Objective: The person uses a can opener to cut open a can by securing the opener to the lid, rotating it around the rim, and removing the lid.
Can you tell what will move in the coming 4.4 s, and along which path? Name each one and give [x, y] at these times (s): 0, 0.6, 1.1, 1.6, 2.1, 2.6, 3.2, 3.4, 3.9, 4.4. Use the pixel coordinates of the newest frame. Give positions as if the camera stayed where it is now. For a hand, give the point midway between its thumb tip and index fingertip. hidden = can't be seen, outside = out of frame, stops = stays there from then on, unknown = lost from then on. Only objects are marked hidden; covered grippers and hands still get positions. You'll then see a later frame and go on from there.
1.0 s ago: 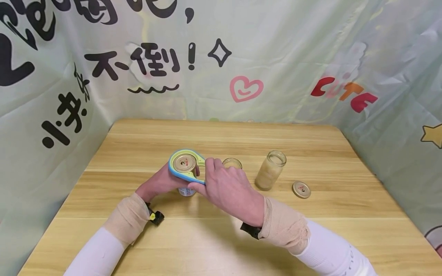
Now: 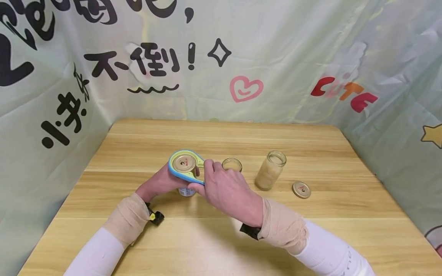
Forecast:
left hand: [200, 176] [200, 176] [200, 176] [198, 178] [196, 180] stops

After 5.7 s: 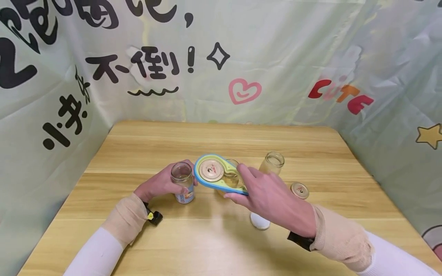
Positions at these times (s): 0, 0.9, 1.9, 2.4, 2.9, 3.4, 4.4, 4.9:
blue and green jar opener: [227, 176] [231, 213] [230, 228] stops
gold jar lid with white underside: [211, 170] [217, 246] stops
right hand: [238, 191] [243, 223] [239, 239] stops

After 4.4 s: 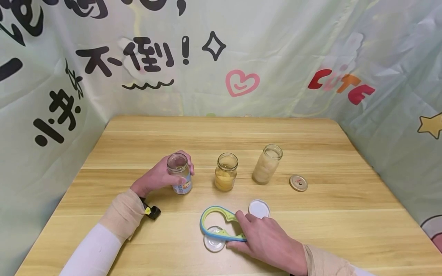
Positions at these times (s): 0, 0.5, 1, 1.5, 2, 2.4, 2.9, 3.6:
blue and green jar opener: [228, 226] [228, 226] [241, 215] [274, 203] [307, 200] [338, 199] [342, 207] [340, 209]
right hand: [237, 235] [237, 234] [252, 226] [283, 214] [316, 211] [347, 211] [354, 217] [350, 224]

